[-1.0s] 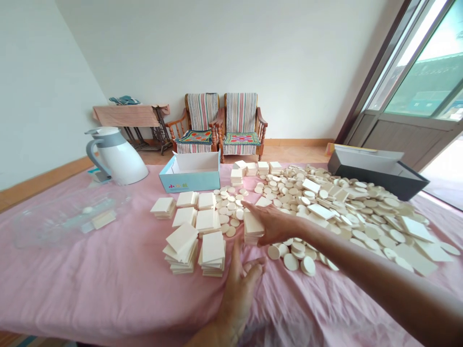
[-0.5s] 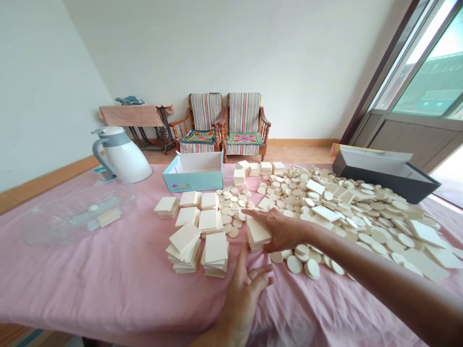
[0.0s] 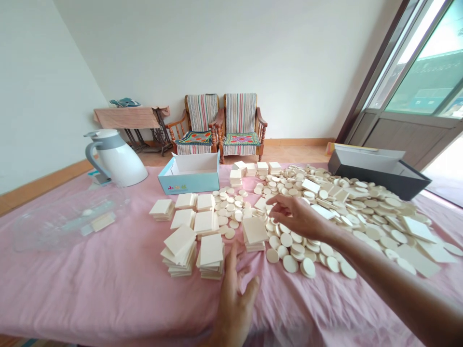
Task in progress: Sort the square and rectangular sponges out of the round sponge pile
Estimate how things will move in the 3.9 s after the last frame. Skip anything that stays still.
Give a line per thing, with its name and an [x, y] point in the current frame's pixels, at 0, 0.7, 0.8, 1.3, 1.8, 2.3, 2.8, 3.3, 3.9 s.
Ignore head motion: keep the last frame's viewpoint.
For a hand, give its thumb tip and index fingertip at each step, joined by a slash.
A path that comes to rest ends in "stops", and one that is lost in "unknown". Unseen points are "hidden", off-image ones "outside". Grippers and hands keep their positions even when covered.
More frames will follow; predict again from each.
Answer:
stack of large cream square sponges: [255, 234] [255, 234] [255, 234] [253, 235] [254, 233] [254, 231] [175, 213] [116, 244] [134, 231]
left hand: [256, 270]/[237, 239] [266, 257]/[255, 224] [265, 258]/[257, 224] [260, 262]/[254, 228] [262, 261]/[252, 225] [260, 266]/[257, 220] [177, 256]/[189, 219] [104, 284]/[125, 253] [132, 254]/[147, 234]
right hand: [273, 220]/[264, 209] [267, 255]/[258, 251] [267, 255]/[257, 252] [265, 255]/[256, 250] [263, 255]/[250, 244] [265, 254]/[254, 248] [177, 240]/[171, 239] [111, 272]/[112, 270] [128, 254]/[131, 246]

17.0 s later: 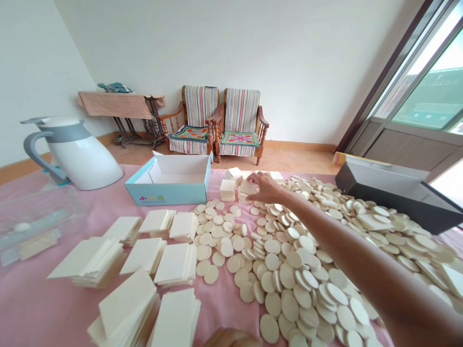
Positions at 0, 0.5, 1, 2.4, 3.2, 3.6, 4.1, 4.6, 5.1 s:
right hand: [249, 200]/[249, 183] [252, 199]/[251, 192] [243, 230]/[241, 232] [261, 260]/[254, 241] [240, 223]/[237, 221] [250, 268]/[237, 245] [244, 225]/[240, 228] [260, 238]/[252, 239] [296, 221]/[291, 216]

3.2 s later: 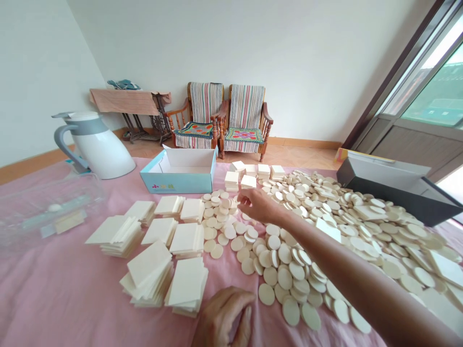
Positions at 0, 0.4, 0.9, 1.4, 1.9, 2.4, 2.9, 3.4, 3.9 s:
left hand: [248, 307]/[259, 303] [250, 309]/[262, 305] [247, 306]/[260, 304] [215, 319]/[241, 311] [229, 233]/[237, 236] [230, 234]/[233, 238] [279, 248]/[281, 231] [256, 240]/[267, 240] [254, 233]/[260, 233]
right hand: [242, 208]/[239, 206] [250, 245]/[239, 227] [246, 210]/[241, 213] [259, 222]/[253, 224] [292, 206]/[288, 202] [306, 210]/[301, 208] [311, 209]/[306, 207] [309, 211]/[304, 210] [308, 211]/[302, 211]

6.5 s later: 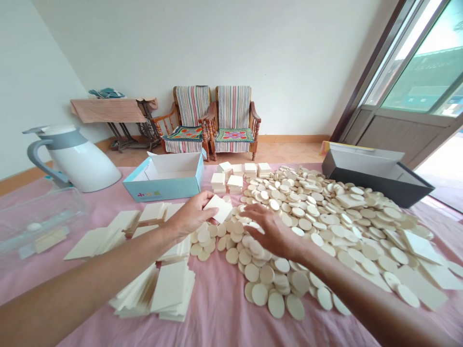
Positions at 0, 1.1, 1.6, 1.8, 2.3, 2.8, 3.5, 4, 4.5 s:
small cream square sponge: [218, 208] [227, 213] [228, 210] [231, 213] [237, 187] [232, 178] [233, 179] stops
small cream square sponge: hidden [265, 203] [268, 200] [242, 211] [239, 184] [232, 177] [233, 175] stops
left hand: [223, 209]/[223, 202] [229, 215]/[233, 204] [231, 208]/[232, 201] [235, 207]/[239, 199] [220, 193]/[223, 186] [206, 194]/[209, 189] [226, 185]/[228, 169] [236, 184]/[232, 172] [245, 186]/[235, 174]
right hand: [247, 225]/[239, 216] [273, 208]/[262, 198] [265, 214]/[263, 198] [238, 229]/[234, 203] [230, 197]/[236, 183] [228, 189]/[233, 174] [249, 183]/[245, 169] [247, 185]/[242, 175] [244, 185]/[240, 177]

